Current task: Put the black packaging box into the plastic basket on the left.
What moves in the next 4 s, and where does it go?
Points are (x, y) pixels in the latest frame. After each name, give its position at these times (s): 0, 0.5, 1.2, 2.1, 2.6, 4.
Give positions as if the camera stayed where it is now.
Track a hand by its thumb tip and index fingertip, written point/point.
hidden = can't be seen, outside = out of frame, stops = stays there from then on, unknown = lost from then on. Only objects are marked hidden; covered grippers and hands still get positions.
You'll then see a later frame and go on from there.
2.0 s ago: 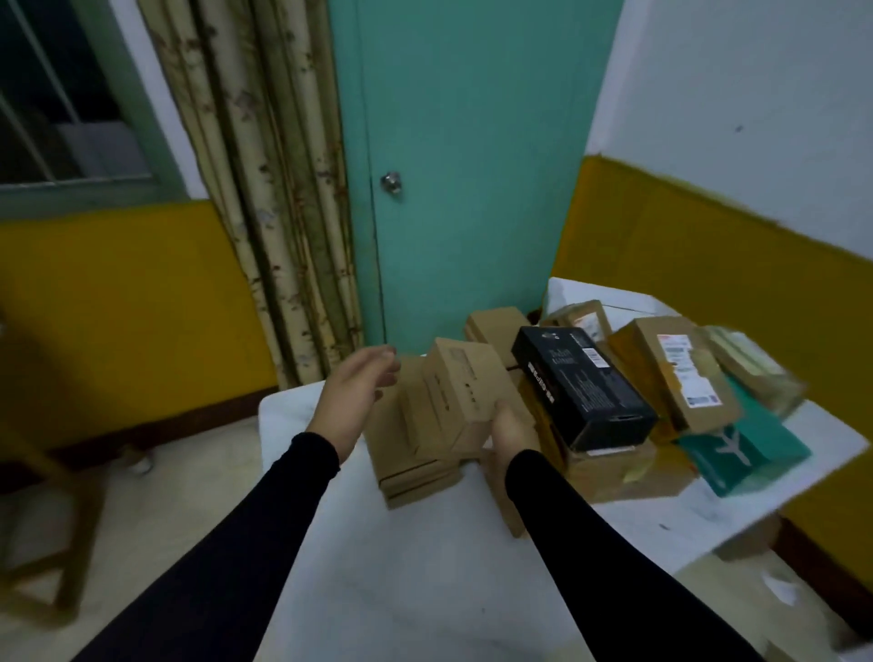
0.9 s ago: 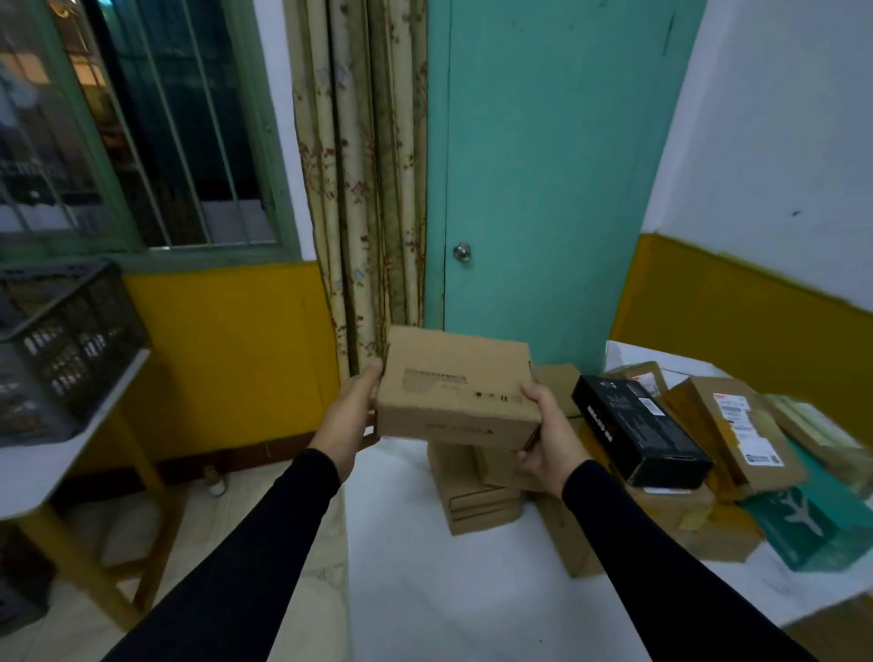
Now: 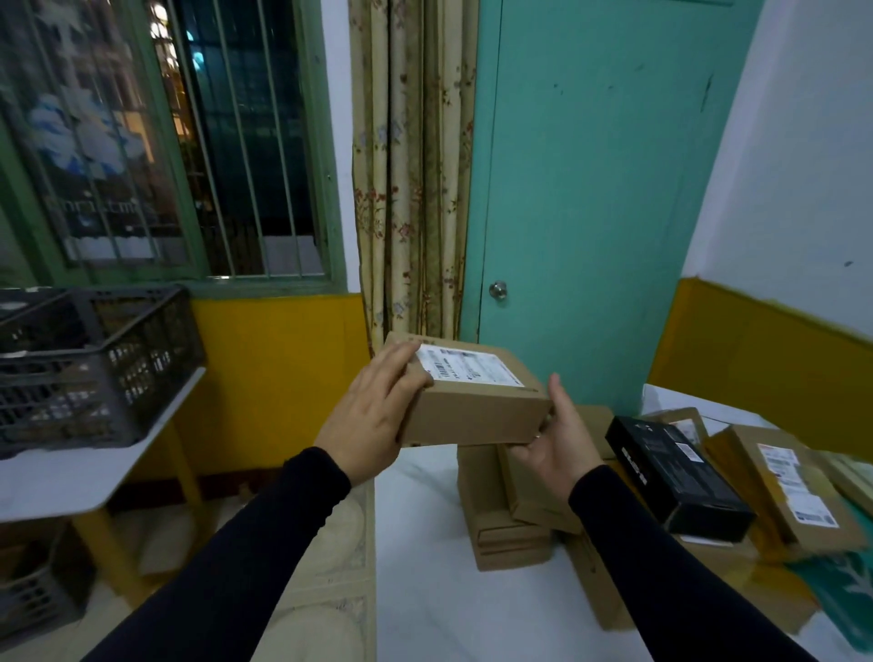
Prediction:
small thick cardboard box with printed text and shipping label: (467, 390) (470, 372) (453, 385) (432, 368) (384, 393) outside
left hand: (406, 431)/(427, 371) (375, 361)/(380, 369) (409, 341)/(401, 322) (412, 345)/(396, 324) (353, 362)/(347, 350) outside
right hand: (546, 375)/(521, 384) (529, 378)/(537, 359) (513, 385)/(514, 374) (463, 422)/(477, 379) (421, 396)/(423, 373) outside

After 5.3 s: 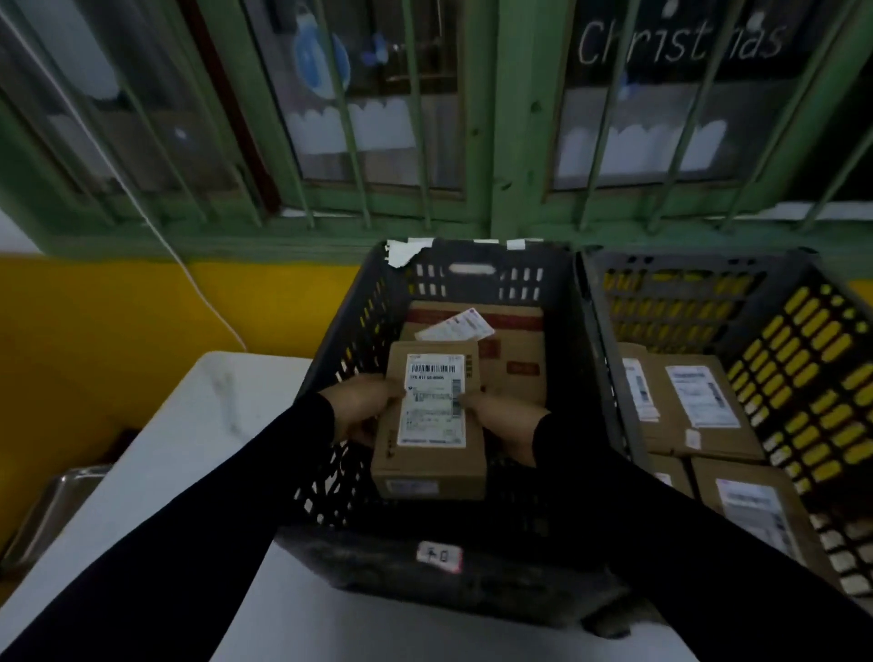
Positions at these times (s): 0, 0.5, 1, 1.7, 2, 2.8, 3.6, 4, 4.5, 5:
small thick cardboard box with printed text and shipping label: (431, 416) (411, 468) (403, 468) (388, 468) (388, 468) hidden hidden hidden hidden hidden
left hand: (406, 393)/(417, 401) (395, 432)/(390, 445) (398, 449)/(394, 450) (404, 379)/(397, 392) (438, 264)/(455, 270) unknown
right hand: (450, 399)/(441, 402) (423, 462)/(431, 463) (411, 475)/(410, 478) (425, 386)/(421, 395) (622, 268)/(607, 267) unknown

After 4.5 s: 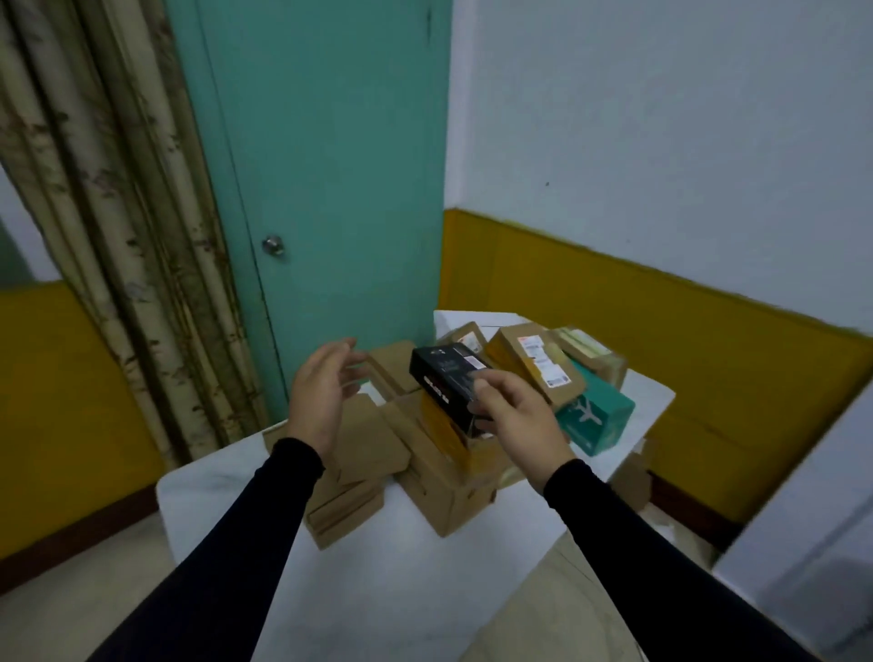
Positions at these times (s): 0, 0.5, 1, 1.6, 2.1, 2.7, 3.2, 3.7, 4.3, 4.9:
flat brown cardboard mailer box with shipping label: (357, 440) (350, 438) (341, 436) (332, 405) (314, 377) (321, 381) (272, 408) outside hidden hidden
left hand: (340, 345)/(357, 341) (325, 446)/(308, 447) (329, 424)/(325, 415) (344, 399)/(315, 397) (295, 379)/(268, 365) (355, 414)/(315, 384) (313, 438)/(271, 424) outside unknown
right hand: (475, 378)/(469, 373) (388, 424)/(388, 416) (384, 430)/(383, 419) (377, 319)/(374, 321) (371, 324)/(370, 325) (354, 316)/(338, 296) (318, 357)/(302, 336) outside unknown

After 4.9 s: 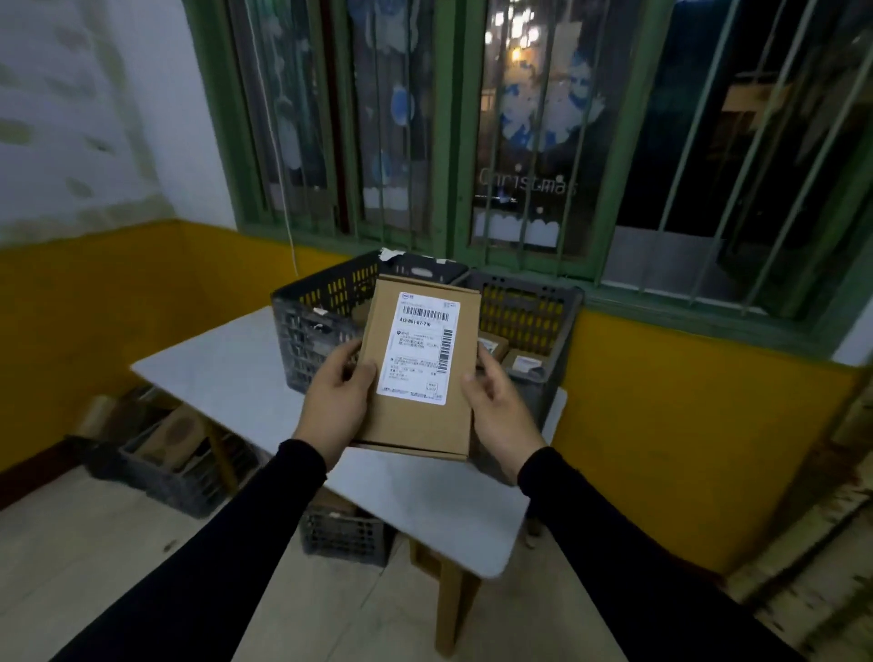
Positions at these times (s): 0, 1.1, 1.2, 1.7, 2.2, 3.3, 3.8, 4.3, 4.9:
flat brown cardboard mailer box with shipping label: (419, 366) (504, 319) (508, 334) (519, 352) (524, 358) (490, 301) hidden hidden hidden
left hand: (367, 356)/(367, 334) (487, 312)/(489, 312) (490, 323)/(492, 326) (501, 345)/(507, 347) (503, 357)/(504, 362) (598, 259)/(615, 260) outside unknown
right hand: (463, 372)/(461, 341) (522, 324)/(527, 332) (524, 337)/(526, 349) (529, 354)/(544, 357) (512, 367)/(530, 368) (677, 312)/(697, 305) unknown

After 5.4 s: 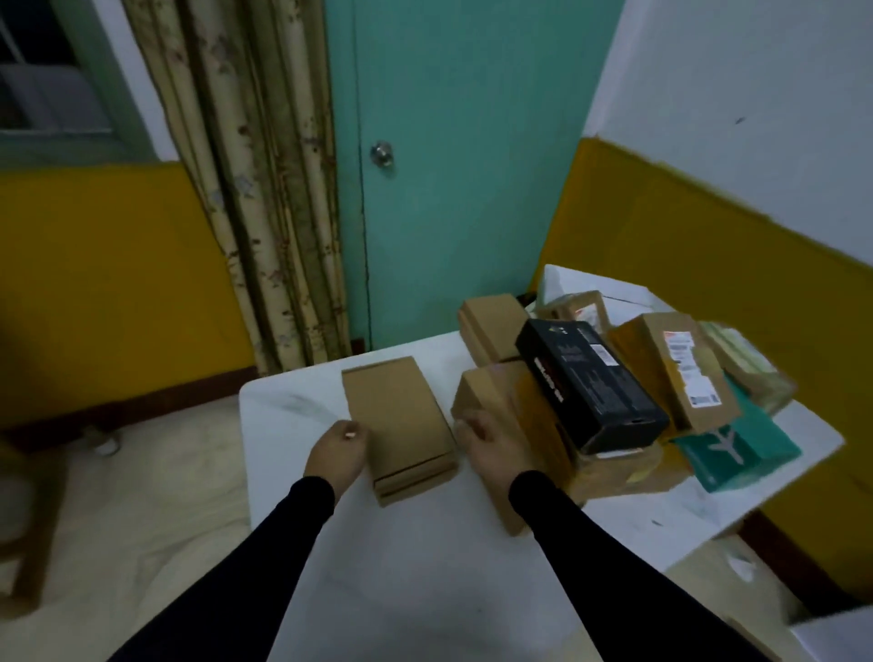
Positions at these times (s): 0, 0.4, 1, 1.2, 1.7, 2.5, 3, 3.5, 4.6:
flat brown cardboard mailer box with shipping label: (398, 418) (398, 415) (374, 400) (380, 394) (345, 289) (333, 337) (355, 323) (269, 372) outside
left hand: (363, 427)/(361, 427) (394, 450)/(370, 429) (377, 369)/(374, 377) (380, 426)/(363, 394) (296, 336)/(259, 315) (262, 232)/(208, 198) (293, 279)/(254, 242) (177, 380)/(123, 340) unknown
right hand: (459, 421)/(459, 410) (444, 441)/(442, 421) (451, 305)/(442, 312) (446, 292)/(442, 302) (449, 310)/(428, 317) (424, 287)/(404, 265) (431, 276)/(420, 239) (336, 305)/(322, 269) outside

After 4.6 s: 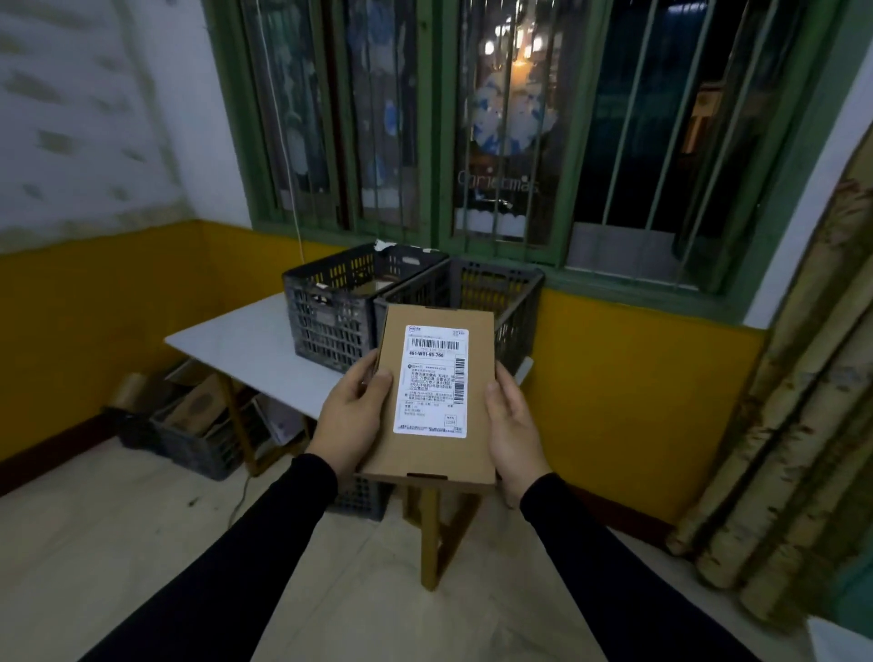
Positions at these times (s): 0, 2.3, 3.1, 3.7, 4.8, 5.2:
flat brown cardboard mailer box with shipping label: (431, 396) (426, 363) (398, 282) hidden hidden hidden
left hand: (385, 367)/(380, 347) (430, 328)/(425, 329) (444, 227)/(455, 226) (669, 377)/(721, 394) unknown
right hand: (487, 380)/(491, 359) (442, 345)/(442, 355) (487, 252)/(490, 257) outside unknown

